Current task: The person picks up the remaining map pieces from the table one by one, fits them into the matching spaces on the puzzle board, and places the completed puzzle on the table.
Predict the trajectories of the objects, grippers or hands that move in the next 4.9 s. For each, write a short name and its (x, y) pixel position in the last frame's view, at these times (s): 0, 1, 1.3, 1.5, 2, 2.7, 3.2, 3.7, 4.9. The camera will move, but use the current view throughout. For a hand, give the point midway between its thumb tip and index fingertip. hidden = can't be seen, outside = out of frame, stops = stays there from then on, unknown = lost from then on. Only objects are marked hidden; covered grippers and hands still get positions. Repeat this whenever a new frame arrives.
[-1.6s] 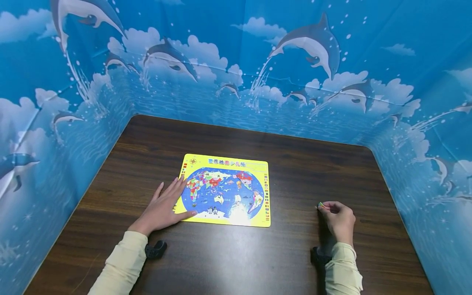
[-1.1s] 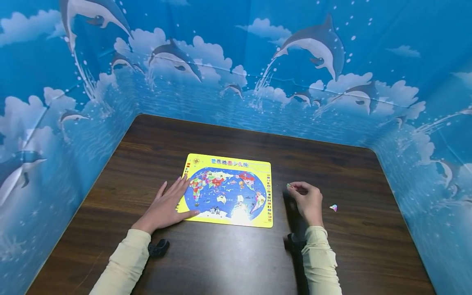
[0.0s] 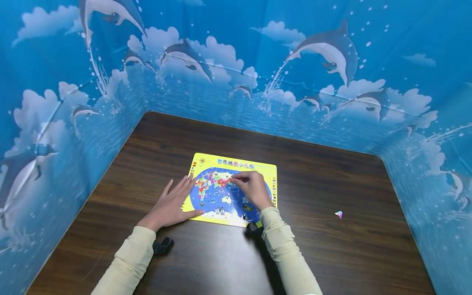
small green multicolored map piece: (230, 180) (202, 187) (201, 189) (201, 189) (201, 189) (200, 190) (200, 190) (200, 191) hidden
right hand: (226, 180) (197, 188) (196, 189) (195, 189) (195, 191) (195, 190) (194, 191) (194, 191) (281, 180)

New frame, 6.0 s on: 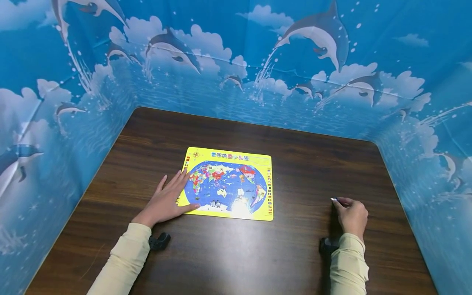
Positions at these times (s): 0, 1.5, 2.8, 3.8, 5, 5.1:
small pink and white map piece: (334, 200) (318, 186) (256, 170) (207, 186) (196, 193) (196, 193)
right hand: (332, 201) (313, 186) (252, 169) (205, 184) (191, 190) (191, 191)

